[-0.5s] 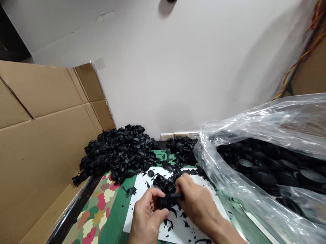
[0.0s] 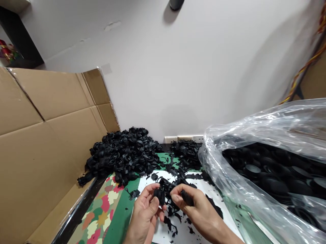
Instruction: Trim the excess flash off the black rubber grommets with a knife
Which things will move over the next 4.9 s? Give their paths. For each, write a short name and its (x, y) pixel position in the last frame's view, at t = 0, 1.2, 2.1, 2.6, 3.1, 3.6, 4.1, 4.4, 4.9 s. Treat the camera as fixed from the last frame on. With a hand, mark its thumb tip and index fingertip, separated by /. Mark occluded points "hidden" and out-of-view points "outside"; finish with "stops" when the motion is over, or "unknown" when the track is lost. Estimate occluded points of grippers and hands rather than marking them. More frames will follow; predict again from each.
black-handled craft knife: (187, 197) (190, 189) (191, 190) (188, 193) (185, 197) (184, 197) (187, 194) stops
black rubber grommet: (159, 197) (154, 193) (149, 194) (156, 196) (162, 199) (168, 205) (167, 202) stops
left hand: (160, 194)/(159, 186) (152, 189)/(154, 187) (146, 188)/(148, 184) (154, 193)/(153, 189) (159, 198)/(160, 192) (168, 206)/(166, 197) (167, 202)/(166, 199) (165, 199)/(167, 197) (167, 202)/(166, 195)
right hand: (172, 193)/(174, 202) (188, 191)/(189, 194) (196, 194)/(186, 184) (182, 191)/(180, 195) (170, 200)/(173, 207) (169, 198)/(174, 207) (172, 203)/(175, 206) (172, 202)/(175, 205) (171, 200)/(173, 205)

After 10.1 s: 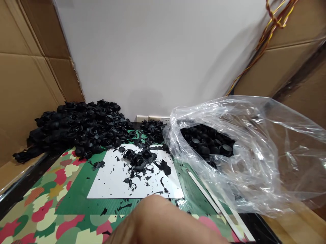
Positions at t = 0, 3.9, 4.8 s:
black-handled craft knife: hidden (154, 155) (139, 156)

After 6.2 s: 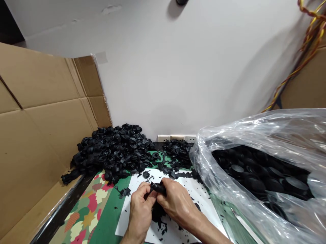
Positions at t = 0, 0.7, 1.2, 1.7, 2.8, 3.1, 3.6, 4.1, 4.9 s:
black-handled craft knife: (158, 188) (174, 190) (170, 185) (175, 164) (172, 196) (174, 194) (169, 196) (150, 207) (175, 191)
black rubber grommet: (153, 190) (160, 189) (162, 192) (157, 202) (156, 195) (157, 196) (152, 196) (150, 197) (149, 210)
left hand: (159, 190)/(156, 201) (162, 198)/(165, 197) (165, 198)/(168, 209) (161, 207)/(163, 215) (154, 188)/(157, 194) (158, 188)/(157, 193) (153, 188)/(150, 190) (151, 189)/(148, 195) (147, 201)/(148, 204)
right hand: (166, 193)/(165, 193) (166, 189)/(171, 196) (166, 185)/(173, 192) (171, 163)/(176, 170) (161, 195)/(161, 196) (163, 189)/(163, 197) (159, 191)/(157, 196) (165, 197)/(157, 200) (171, 190)/(163, 190)

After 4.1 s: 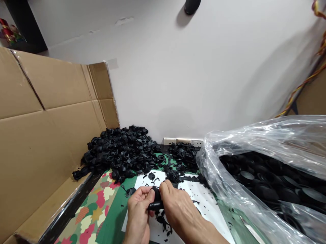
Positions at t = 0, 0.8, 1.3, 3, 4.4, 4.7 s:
black-handled craft knife: (156, 205) (181, 192) (167, 212) (176, 199) (183, 142) (191, 142)
black rubber grommet: (156, 195) (155, 207) (159, 201) (161, 196) hidden (159, 198)
left hand: (157, 187)/(155, 193) (154, 198)/(154, 202) (159, 193)/(159, 196) (161, 194)/(161, 186) unknown
right hand: (171, 197)/(163, 199) (177, 191)/(169, 190) (169, 200)/(163, 204) (163, 203)/(166, 202) (176, 144)/(178, 142) (180, 142)/(182, 142)

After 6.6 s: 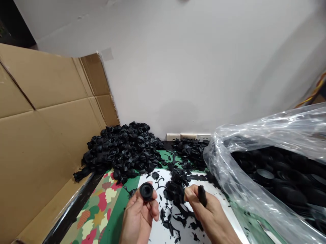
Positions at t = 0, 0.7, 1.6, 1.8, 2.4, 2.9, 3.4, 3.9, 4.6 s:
black-handled craft knife: (202, 196) (191, 205) (191, 205) (191, 206) (191, 209) (192, 204) (191, 204) (192, 205) (202, 201)
black rubber grommet: (146, 191) (158, 199) (162, 203) (164, 202) (170, 206) (169, 207) (169, 210) (167, 212) (167, 215)
left hand: (147, 189)/(150, 186) (156, 194)/(160, 186) (160, 198)/(164, 189) (160, 197)/(165, 190) (176, 215)/(171, 197) (173, 213)/(169, 199) (173, 214)/(170, 204) (170, 211)/(169, 209) (172, 216)/(173, 213)
right hand: (185, 187)/(191, 204) (184, 199)/(180, 204) (184, 201)/(180, 205) (183, 203)/(178, 203) (175, 210)/(178, 214) (174, 206)/(178, 216) (173, 206)/(178, 216) (176, 202)/(178, 211) (181, 209)/(183, 205)

